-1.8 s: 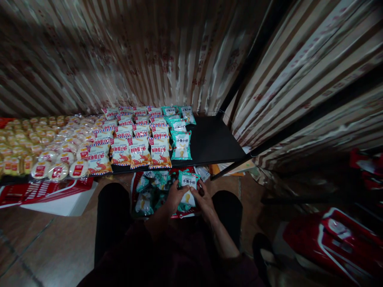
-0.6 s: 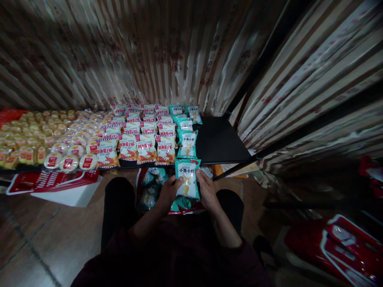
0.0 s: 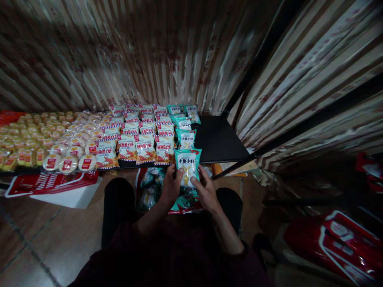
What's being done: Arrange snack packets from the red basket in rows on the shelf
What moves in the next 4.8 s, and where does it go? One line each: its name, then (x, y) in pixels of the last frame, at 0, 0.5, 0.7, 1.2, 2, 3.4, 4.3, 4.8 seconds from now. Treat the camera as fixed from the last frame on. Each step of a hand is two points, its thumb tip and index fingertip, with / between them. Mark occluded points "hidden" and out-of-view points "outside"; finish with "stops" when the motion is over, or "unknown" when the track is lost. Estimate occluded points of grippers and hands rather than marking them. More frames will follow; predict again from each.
teal and white snack packet: (187, 167) (193, 166) (191, 168) (182, 168) (187, 167) (193, 159) (210, 159) (222, 155)
left hand: (182, 169)/(180, 166) (186, 169)/(186, 163) (190, 171)/(188, 163) (190, 170)/(186, 165) (187, 167)/(187, 163) (192, 164)/(190, 157) (201, 162)/(204, 156) (214, 164)/(214, 155)
right hand: (193, 177)/(195, 164) (194, 176)/(202, 161) (191, 179)/(198, 162) (196, 179)/(195, 165) (198, 169)/(197, 163) (208, 166)/(208, 157) (203, 171)/(219, 156) (222, 168)/(229, 159)

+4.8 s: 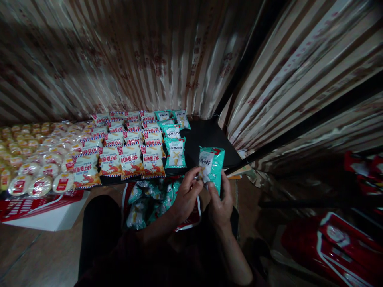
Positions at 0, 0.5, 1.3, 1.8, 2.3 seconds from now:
teal and white snack packet: (211, 168) (212, 164) (210, 146) (204, 134) (200, 128)
left hand: (202, 180)/(202, 169) (205, 182)/(208, 166) (208, 166)/(207, 149) (208, 155)/(203, 140) (206, 148)/(199, 136)
right hand: (212, 183)/(219, 171) (220, 175)/(218, 168) (217, 154)/(218, 149) (211, 141)/(212, 138) (206, 135)/(206, 132)

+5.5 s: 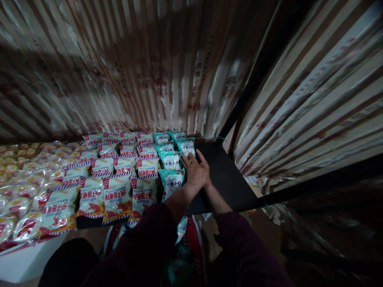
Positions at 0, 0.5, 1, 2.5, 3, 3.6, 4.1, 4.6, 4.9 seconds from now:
teal and white snack packet: hidden hidden hidden (151, 230) (157, 235) (154, 252) (163, 265) (164, 271) (160, 264)

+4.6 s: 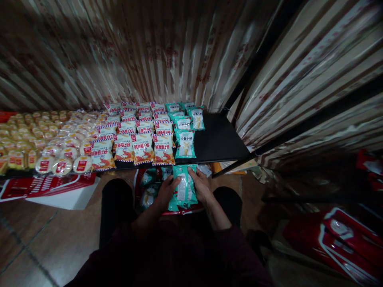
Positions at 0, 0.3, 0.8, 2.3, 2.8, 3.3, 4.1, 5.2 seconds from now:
teal and white snack packet: (185, 184) (182, 180) (181, 176) (191, 174) (191, 172) (184, 177) (183, 175) (196, 171)
left hand: (183, 177)/(183, 177) (180, 173)/(180, 175) (178, 169)/(179, 171) (188, 178)/(183, 170) (185, 180)/(182, 174) unknown
right hand: (189, 168)/(186, 170) (192, 167)/(187, 168) (190, 180)/(188, 171) (197, 177)/(198, 171) (193, 182)/(197, 169) (190, 189)/(187, 175) (194, 180)/(194, 173) (208, 176)/(205, 171)

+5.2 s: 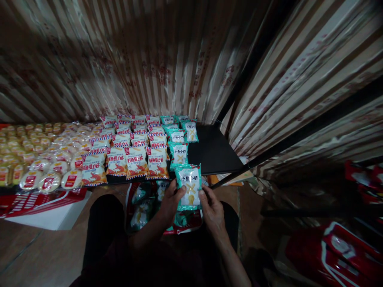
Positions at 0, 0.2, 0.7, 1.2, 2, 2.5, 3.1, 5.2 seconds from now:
teal and white snack packet: (189, 187) (194, 182) (198, 172) (205, 163) (207, 149) (206, 143) (202, 138) (196, 139)
left hand: (188, 186)/(186, 180) (193, 182)/(191, 176) (196, 182)/(188, 170) (203, 171)/(196, 163) (200, 163)/(198, 153) (202, 162)/(198, 149) (204, 159)/(197, 145) (204, 159)/(196, 145)
right hand: (201, 192)/(198, 185) (205, 187)/(203, 182) (210, 180)/(206, 174) (213, 172)/(211, 168) (214, 157)/(213, 154) (212, 151)/(211, 148) (208, 145)/(207, 143) unknown

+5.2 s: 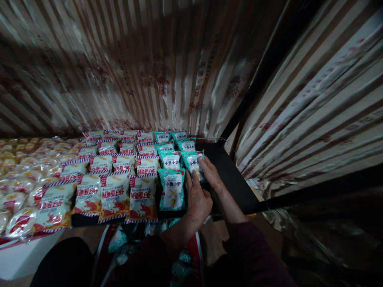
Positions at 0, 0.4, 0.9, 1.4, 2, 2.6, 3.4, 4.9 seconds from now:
left hand: (204, 194)/(194, 172) (203, 194)/(193, 172) (204, 196)/(195, 174) (205, 195)/(196, 174) (202, 189)/(194, 174) (202, 190)/(195, 174) (201, 210)/(199, 191) unknown

